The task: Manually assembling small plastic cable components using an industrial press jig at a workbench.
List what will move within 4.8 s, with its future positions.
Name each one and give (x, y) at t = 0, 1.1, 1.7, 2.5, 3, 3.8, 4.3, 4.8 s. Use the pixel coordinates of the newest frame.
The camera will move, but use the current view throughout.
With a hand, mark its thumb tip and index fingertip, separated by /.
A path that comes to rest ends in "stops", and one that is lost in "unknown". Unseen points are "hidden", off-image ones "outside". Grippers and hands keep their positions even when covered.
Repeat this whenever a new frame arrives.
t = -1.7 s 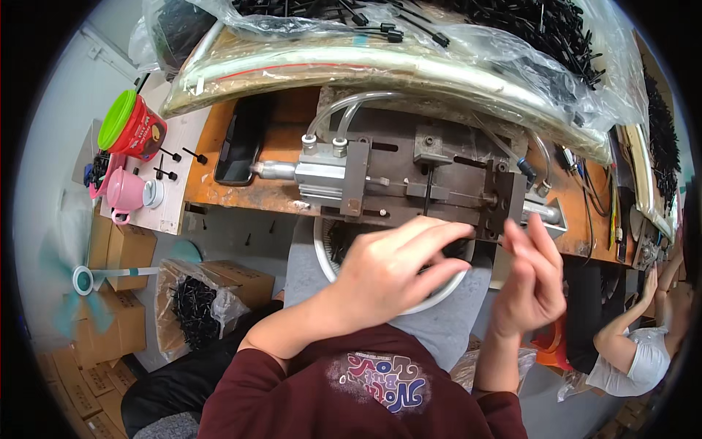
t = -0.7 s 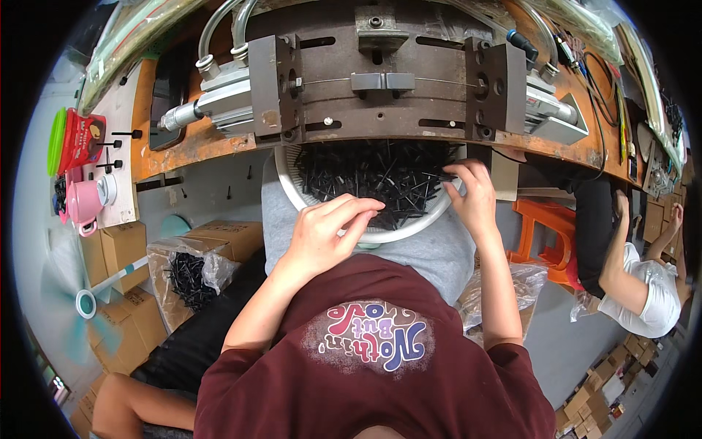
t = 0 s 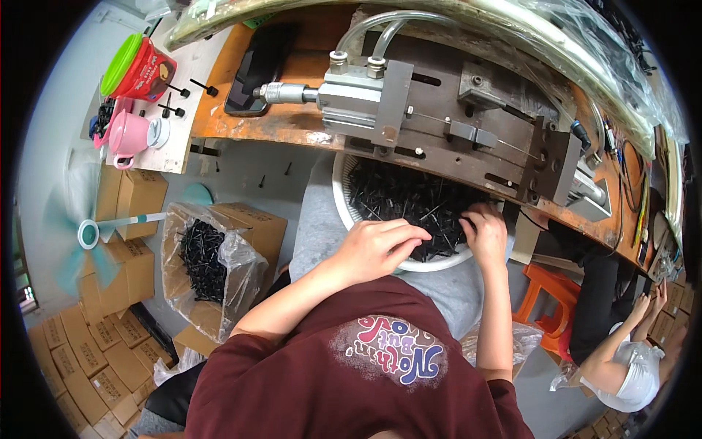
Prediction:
black plastic pin: hidden (453, 268) (454, 267) (456, 252) (472, 127) hidden hidden hidden
left hand: (415, 241)/(425, 237) (433, 283)/(434, 291) (433, 284)/(435, 296) (434, 278)/(439, 270) (452, 202)/(461, 180) (482, 146)/(490, 106) outside outside
right hand: (462, 221)/(466, 215) (475, 252)/(468, 250) (487, 243)/(467, 243) (486, 236)/(470, 234) (500, 225)/(498, 208) (561, 36)/(553, 25) (599, 52)/(597, 50) outside

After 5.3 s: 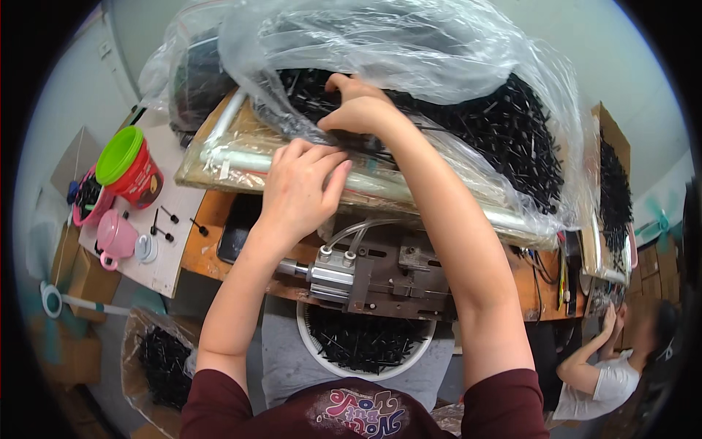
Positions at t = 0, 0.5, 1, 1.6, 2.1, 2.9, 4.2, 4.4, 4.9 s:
handful of black plastic pins: (356, 137) (383, 139) (449, 161) hidden hidden hidden hidden hidden hidden
black plastic pin: hidden (365, 172) (412, 184) (422, 200) (413, 241) (403, 279) hidden hidden hidden
black plastic pin: hidden hidden hidden hidden hidden (506, 231) (407, 278) stops
small bunch of black plastic pins: hidden hidden hidden hidden hidden hidden hidden (467, 158) (506, 153)
left hand: (344, 168)/(342, 157) (348, 164)/(346, 157) (392, 171)/(398, 164) (410, 225)/(410, 214) (372, 322)/(382, 309) (394, 328)/(401, 315) stops
right hand: (322, 130)/(332, 91) (390, 146)/(370, 109) (454, 170)/(443, 130) (466, 185)/(469, 181) (456, 159)/(459, 161) (519, 252)/(510, 234) (460, 172)/(461, 134) (462, 168)/(462, 144) (513, 140)/(503, 129)

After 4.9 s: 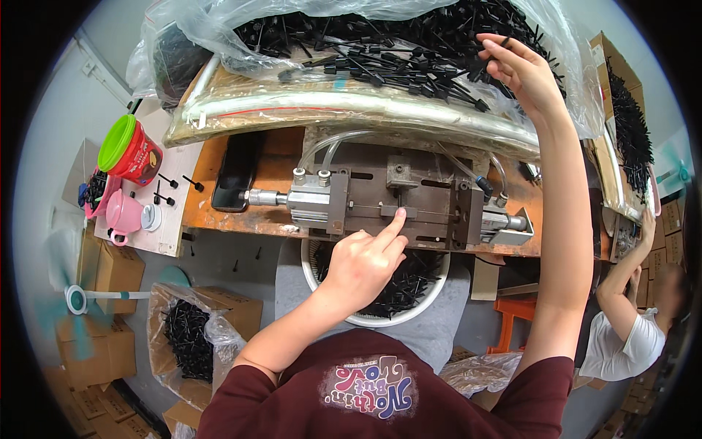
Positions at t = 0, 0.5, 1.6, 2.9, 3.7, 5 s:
small bunch of black plastic pins: (488, 60) (424, 211) (350, 232) (342, 241) (377, 216) hidden
left hand: (398, 261)/(399, 246) (429, 234)/(422, 173) (362, 244)/(366, 263) (356, 263)/(344, 200) (376, 265)/(377, 240) (385, 286)/(387, 270)
right hand: (491, 44)/(480, 38) (440, 183)/(435, 178) (400, 259)/(400, 246) (391, 262)/(395, 250) (408, 226)/(419, 208) (463, 41)/(464, 44)

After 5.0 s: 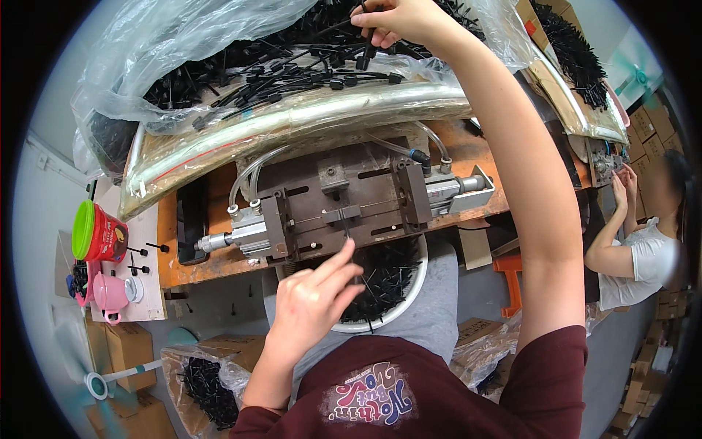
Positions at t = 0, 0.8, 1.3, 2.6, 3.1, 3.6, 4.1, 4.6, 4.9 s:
small bunch of black plastic pins: (366, 46) outside (340, 130) (424, 237) (441, 218) (432, 230) (455, 206) (411, 227) (375, 219)
black plastic pin: hidden hidden hidden (339, 206) (345, 232) hidden hidden hidden hidden
black plastic pin: hidden hidden hidden hidden hidden (343, 203) (345, 230) hidden hidden
left hand: (355, 290)/(350, 274) (311, 188)/(302, 167) (336, 171)/(327, 134) (360, 271)/(357, 235) (357, 287)/(353, 267) (356, 262)/(352, 247) (361, 284)/(355, 262) (357, 258)/(354, 243) (357, 266)/(353, 250)
right hand: (353, 23)/(357, 25) (347, 2)/outside (355, 180)/(346, 140) (430, 225)/(423, 212) (443, 209)/(442, 197) (435, 221)/(439, 209) (442, 207)/(437, 190) (408, 260)/(416, 220) (378, 264)/(380, 247)

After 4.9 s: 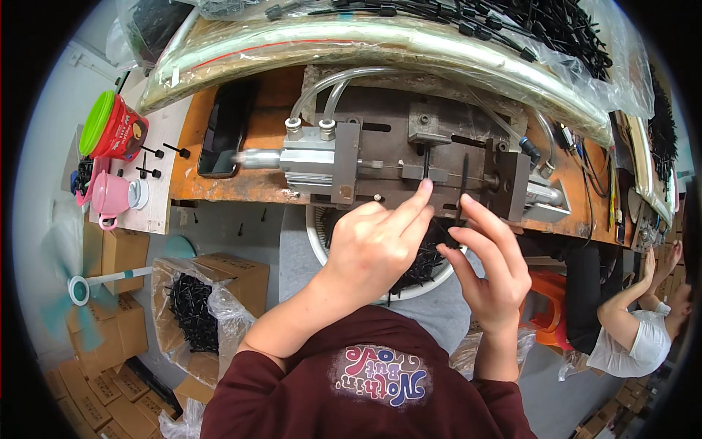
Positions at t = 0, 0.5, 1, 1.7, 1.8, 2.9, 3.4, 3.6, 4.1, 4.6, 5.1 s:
small bunch of black plastic pins: (462, 195) (426, 162) hidden hidden hidden hidden hidden hidden hidden hidden hidden
black plastic pin: hidden hidden hidden hidden hidden hidden hidden hidden hidden (514, 42) (454, 225)
left hand: (416, 238)/(421, 219) (410, 310)/(411, 283) (357, 280)/(356, 277) (298, 243)/(287, 222) (298, 242)/(288, 222) (378, 297)/(388, 278) (382, 298)/(395, 284) (373, 293)/(384, 278) (375, 289)/(386, 278) (389, 196)/(380, 119) (426, 283)/(445, 255)
right hand: (445, 246)/(459, 230) (420, 228)/(425, 215) (405, 246)/(418, 234) (351, 279)/(356, 265) (349, 282)/(354, 268) unknown

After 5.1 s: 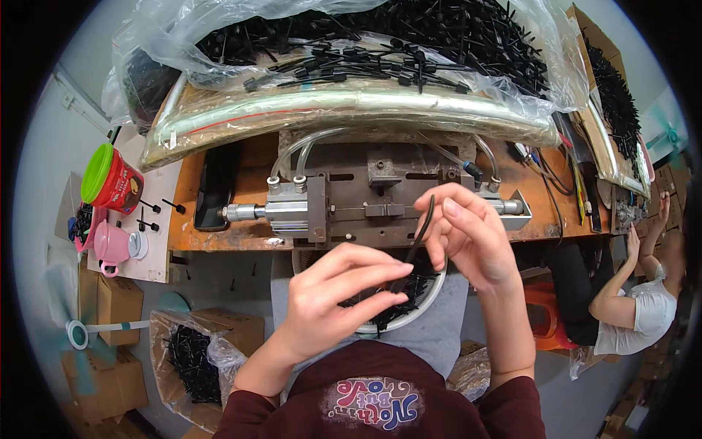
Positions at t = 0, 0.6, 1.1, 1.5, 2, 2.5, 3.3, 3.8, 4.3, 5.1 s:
black plastic pin: (415, 247) (412, 252) (265, 263) (179, 267) (166, 219) (173, 206) stops
black plastic pin: hidden hidden hidden hidden hidden (414, 66) (403, 196) (389, 201) (402, 194) (386, 197)
small bunch of black plastic pins: hidden hidden hidden hidden hidden hidden hidden hidden (436, 70) (457, 43)
left hand: (396, 298)/(404, 269) (388, 304)/(392, 282) (306, 314)/(278, 291) (184, 284)/(163, 263) (169, 222)/(167, 219) (158, 245)/(125, 241) (387, 246)/(389, 203) (389, 267)/(394, 247) (398, 254)/(402, 237) (386, 259)/(388, 245)
right hand: (445, 204)/(419, 200) (422, 209)/(406, 215) outside unknown

